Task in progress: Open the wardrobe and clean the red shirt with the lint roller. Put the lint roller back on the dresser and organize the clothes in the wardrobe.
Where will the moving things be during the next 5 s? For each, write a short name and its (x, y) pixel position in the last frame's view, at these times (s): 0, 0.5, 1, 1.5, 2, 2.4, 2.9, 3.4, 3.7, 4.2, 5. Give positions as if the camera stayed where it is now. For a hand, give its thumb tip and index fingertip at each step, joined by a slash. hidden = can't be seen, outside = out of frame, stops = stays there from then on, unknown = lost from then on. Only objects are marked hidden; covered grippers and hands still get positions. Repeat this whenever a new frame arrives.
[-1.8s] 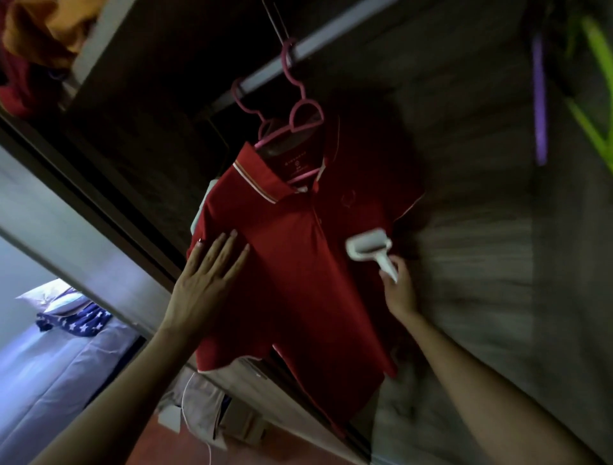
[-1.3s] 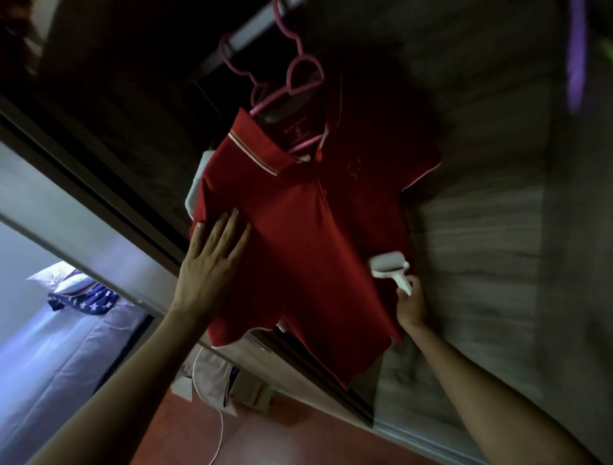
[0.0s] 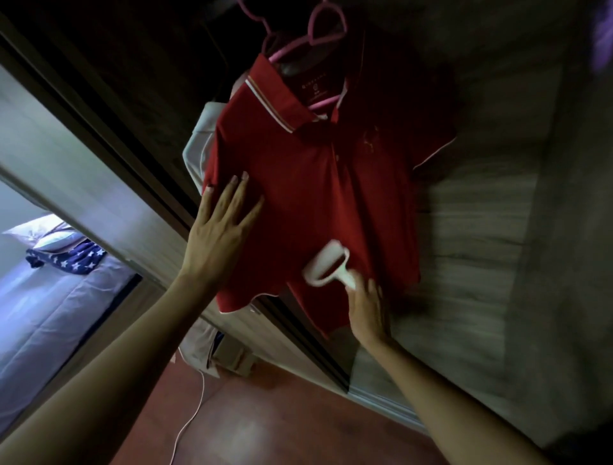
white lint roller: (328, 266) (358, 269) (385, 119) (379, 218) (371, 233) (364, 237) (363, 270) (380, 235) (399, 211) (452, 361) hidden
red polo with white trim on pink hanger: (321, 197) (320, 202) (319, 201) (316, 201) (331, 191) (336, 195) (337, 194) (357, 190) (368, 184) (366, 196) (366, 196)
left hand: (241, 247)/(259, 193) (242, 251)/(259, 193) (254, 248)/(261, 192) (249, 251)/(261, 195) (261, 256)/(271, 198) (268, 252)/(279, 200) (277, 259)/(285, 203) (291, 236)/(312, 194) (336, 215)/(338, 178) (363, 284)/(379, 234) unknown
right hand: (349, 290)/(350, 273) (380, 291)/(380, 271) (398, 160)/(410, 139) (398, 237)/(399, 221) (393, 260)/(395, 243) (384, 266)/(386, 249) (385, 294)/(384, 276) (405, 267)/(414, 248) (420, 249)/(426, 256) (479, 399)/(483, 418) unknown

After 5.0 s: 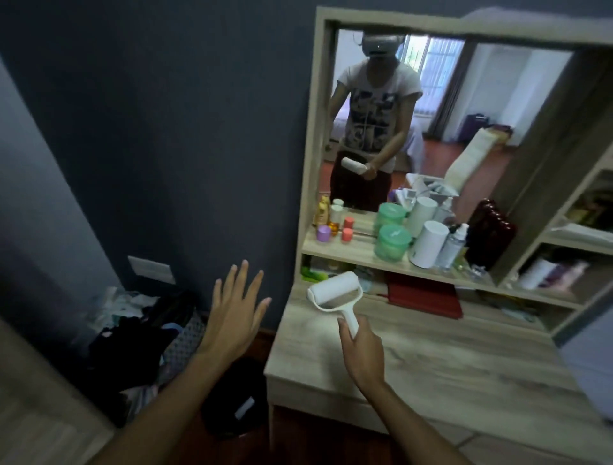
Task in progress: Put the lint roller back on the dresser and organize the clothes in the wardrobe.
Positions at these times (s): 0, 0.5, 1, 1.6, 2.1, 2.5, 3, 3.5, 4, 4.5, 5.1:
white lint roller: (336, 293) (387, 332) (384, 339) (388, 343) hidden hidden hidden hidden hidden hidden hidden
left hand: (267, 292)/(257, 281) (348, 331)/(332, 344) (358, 338)/(342, 319) (285, 319)/(258, 309) outside unknown
right hand: (342, 320)/(349, 327) (391, 355)/(395, 355) (386, 362)/(393, 364) (309, 328)/(316, 305) outside unknown

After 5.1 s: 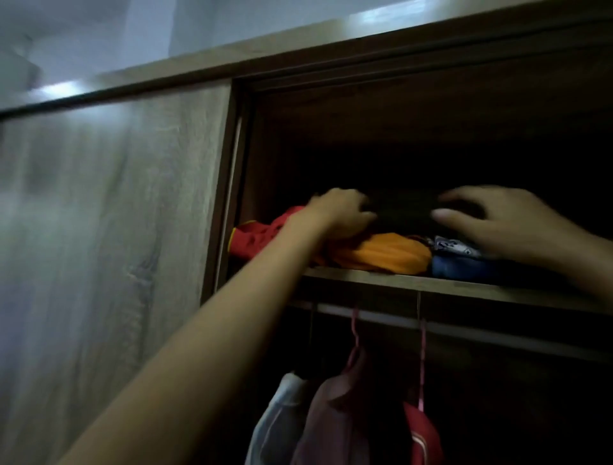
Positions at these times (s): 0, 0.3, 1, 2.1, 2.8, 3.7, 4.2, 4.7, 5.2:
orange T-shirt: (381, 253) (336, 245) (340, 258) outside outside outside outside outside outside
red shirt with yellow trim: (268, 236) (300, 239) (316, 241) (293, 235) stops
left hand: (374, 213)/(370, 205) (311, 225)/(313, 222) (309, 232)/(311, 225) (456, 392)/(458, 407) outside outside outside outside (364, 447)/(370, 446)
right hand: (432, 212)/(438, 194) (339, 259)/(346, 241) (353, 246)/(362, 247) unknown

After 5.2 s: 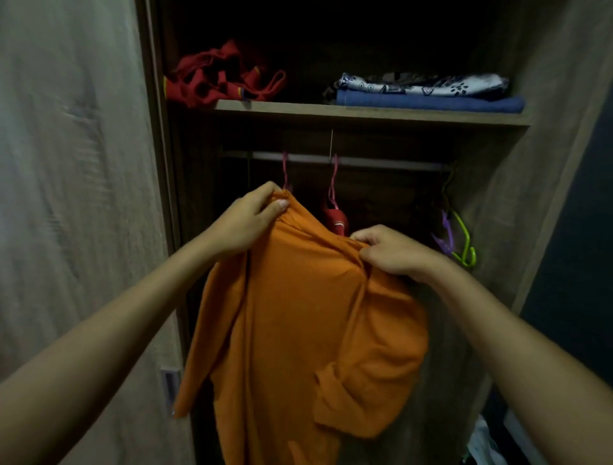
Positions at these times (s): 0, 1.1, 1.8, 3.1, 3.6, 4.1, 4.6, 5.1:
orange T-shirt: (302, 336) (281, 340) (326, 308) (342, 261) (326, 261) (301, 301) (288, 318) (259, 320)
purple plastic hanger: (444, 234) (444, 234) (444, 234) hidden (391, 210) (370, 225) (336, 255) (362, 230)
left hand: (287, 196)/(291, 200) (308, 210)/(324, 204) (303, 211)/(311, 221) (354, 194)/(352, 206) (341, 195)/(341, 205) (325, 217)/(326, 225) (330, 244)/(327, 253) (283, 213)/(297, 222)
right hand: (351, 253)/(341, 262) (308, 246)/(302, 224) (389, 232)/(389, 237) (418, 213)/(431, 204) (397, 187)/(402, 185) (362, 197)/(358, 200) (346, 211)/(360, 226) (380, 208)/(380, 221)

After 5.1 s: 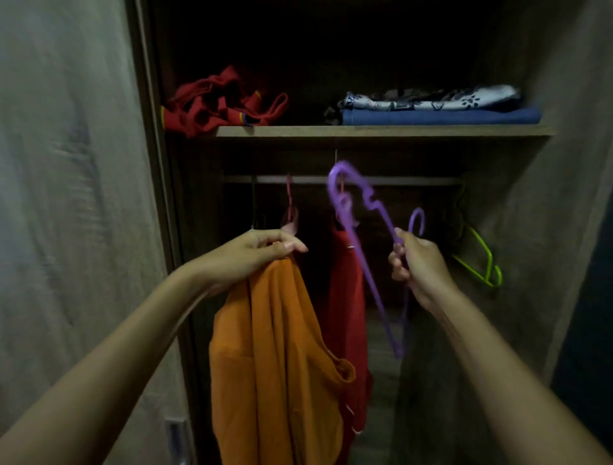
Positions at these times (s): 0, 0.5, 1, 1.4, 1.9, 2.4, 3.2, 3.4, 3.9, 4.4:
red polo with white trim on pink hanger: (349, 321) (349, 321) (349, 321) (349, 321) (349, 321) (349, 321) (349, 321) (349, 321) (365, 315) (332, 241)
orange T-shirt: (276, 369) (253, 369) (248, 359) (275, 358) (313, 357) (357, 369) (386, 375) (412, 357) (422, 317) (378, 280)
purple plastic hanger: (378, 254) (409, 183) (295, 275) (349, 266) (350, 274) (383, 257) (416, 258) (433, 249) (416, 243) (377, 206)
left hand: (296, 243)/(311, 252) (281, 275)/(294, 253) (222, 231)/(232, 192) (209, 220)/(220, 187) (251, 221)/(264, 188) (287, 274)/(297, 276) (388, 304)/(391, 300) (410, 326)/(420, 310) (376, 262)/(372, 251) (332, 262)/(342, 241)
right hand: (397, 229)/(399, 245) (397, 218)/(391, 229) (333, 259)/(322, 283) (366, 243)/(364, 268) (341, 252)/(347, 275) (383, 230)/(391, 253) (377, 282)/(374, 287) (402, 284)/(400, 274) (413, 270)/(409, 254) (373, 221)/(363, 218)

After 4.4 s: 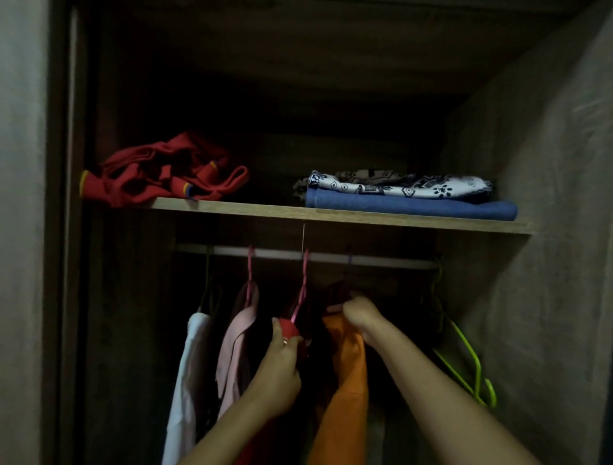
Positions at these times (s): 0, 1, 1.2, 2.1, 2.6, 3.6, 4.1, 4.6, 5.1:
red polo with white trim on pink hanger: (287, 340) (271, 428) (267, 401) (267, 401) (267, 401) (267, 401) (267, 401) (267, 401) hidden
orange T-shirt: (343, 398) (337, 423) outside stops
red shirt with yellow trim: (163, 173) (163, 173) (163, 173) (169, 182) outside outside outside outside outside
purple plastic hanger: (347, 292) (357, 315) hidden hidden hidden hidden (363, 316) stops
left hand: (289, 362)/(304, 333) (269, 384)/(275, 321) (251, 271)/(249, 222) (174, 178)/(163, 180) (115, 383)/(103, 371) (143, 436)/(167, 419) (196, 429)/(174, 426) outside/(248, 438) (336, 308)/(337, 329)
right hand: (342, 308)/(331, 303) (351, 354)/(381, 321) (288, 275)/(315, 222) (196, 196)/(191, 166) (202, 387)/(203, 344) (267, 400)/(239, 387) outside/(237, 419) (423, 417)/(376, 405) (433, 333)/(435, 319)

